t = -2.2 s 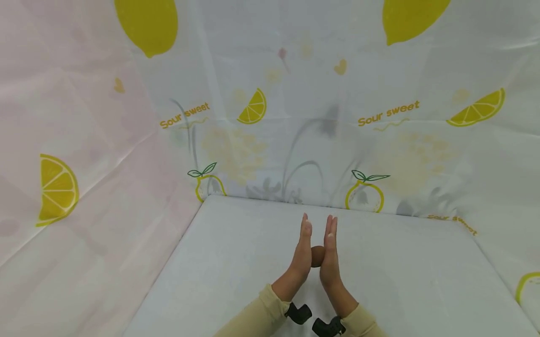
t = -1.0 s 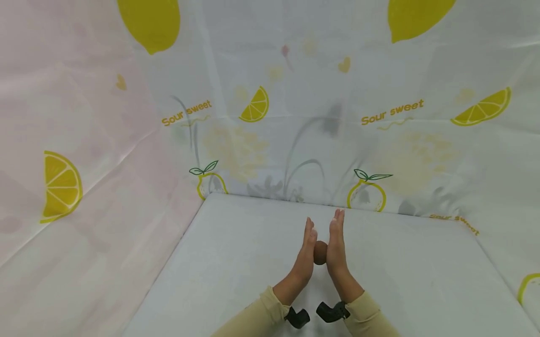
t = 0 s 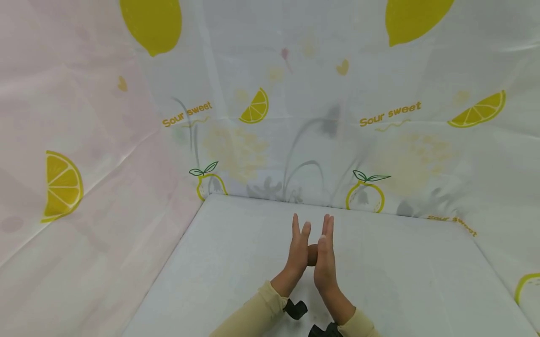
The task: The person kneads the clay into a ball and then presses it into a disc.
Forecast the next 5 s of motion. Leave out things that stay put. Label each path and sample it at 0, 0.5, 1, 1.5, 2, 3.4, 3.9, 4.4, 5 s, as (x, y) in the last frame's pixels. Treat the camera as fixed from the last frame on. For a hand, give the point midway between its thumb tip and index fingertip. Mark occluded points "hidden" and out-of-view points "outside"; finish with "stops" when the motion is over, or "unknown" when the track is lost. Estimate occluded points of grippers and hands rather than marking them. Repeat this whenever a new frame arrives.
brown clay ball: (313, 255) (320, 251) (317, 253) (315, 255) (324, 252) (319, 251) (314, 253) (319, 253) (319, 253)
left hand: (298, 219) (308, 225) (303, 219) (304, 220) (311, 225) (303, 221) (296, 217) (303, 223) (301, 219)
right hand: (324, 226) (334, 215) (330, 225) (327, 225) (338, 213) (331, 214) (327, 223) (334, 217) (333, 220)

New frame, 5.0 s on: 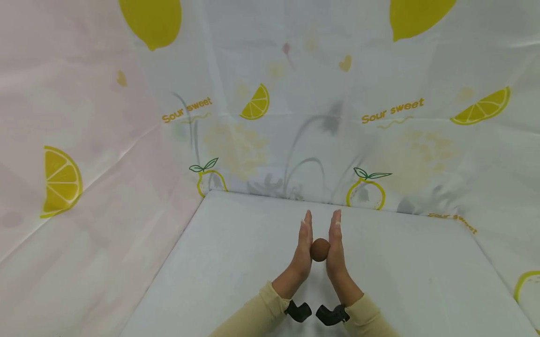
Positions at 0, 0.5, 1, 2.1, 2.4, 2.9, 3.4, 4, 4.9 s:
right hand: (333, 217) (330, 222) (336, 209) (329, 220) (336, 212) (337, 213) (330, 223) (337, 212) (325, 227)

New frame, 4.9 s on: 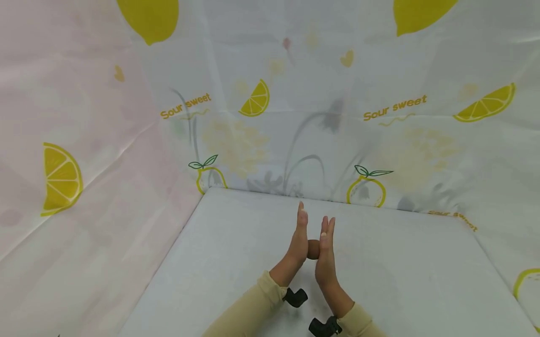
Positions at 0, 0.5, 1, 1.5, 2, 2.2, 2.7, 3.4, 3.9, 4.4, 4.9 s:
left hand: (297, 208) (301, 213) (306, 216) (303, 209) (303, 214) (305, 217) (303, 212) (301, 208) (304, 214) (304, 211) (299, 208)
right hand: (326, 225) (330, 218) (337, 208) (333, 221) (332, 215) (339, 209) (336, 217) (326, 219) (333, 205) (332, 213) (325, 220)

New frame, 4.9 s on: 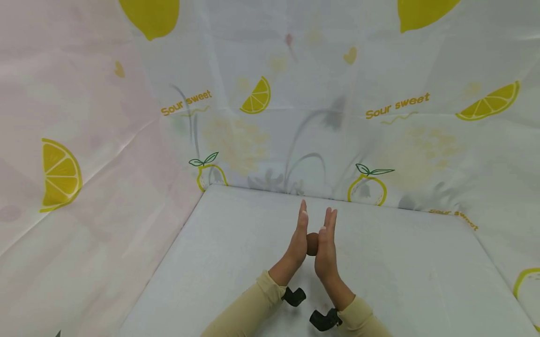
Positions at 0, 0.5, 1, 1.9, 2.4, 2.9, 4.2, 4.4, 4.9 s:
brown clay ball: (312, 243) (319, 241) (316, 244) (324, 245) (320, 245) (313, 247) (314, 243) (313, 244) (318, 243)
left hand: (300, 207) (305, 213) (301, 210) (311, 217) (305, 213) (300, 208) (299, 203) (300, 203) (305, 209)
right hand: (326, 219) (336, 206) (333, 215) (340, 209) (334, 213) (324, 221) (326, 217) (324, 219) (332, 208)

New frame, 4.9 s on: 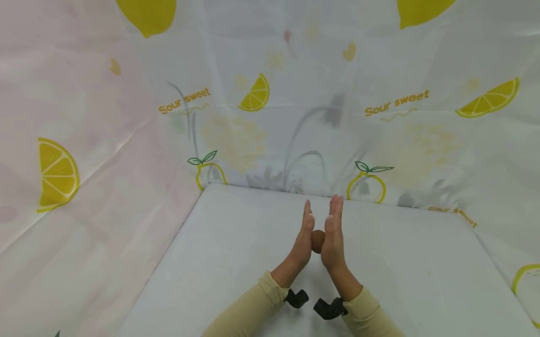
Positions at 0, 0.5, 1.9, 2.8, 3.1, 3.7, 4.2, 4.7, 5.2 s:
right hand: (331, 207) (337, 202) (336, 199) (329, 212) (334, 203) (338, 203) (330, 218) (336, 204) (337, 211)

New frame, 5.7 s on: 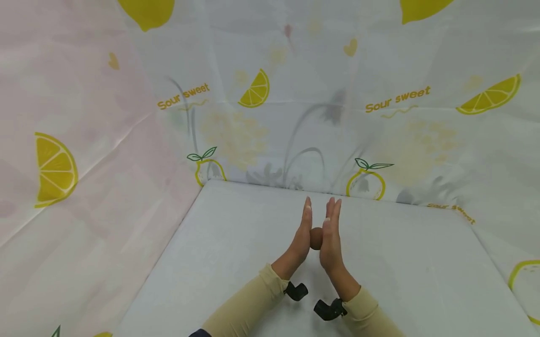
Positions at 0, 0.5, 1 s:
left hand: (304, 204) (311, 213) unknown
right hand: (330, 209) (343, 195) unknown

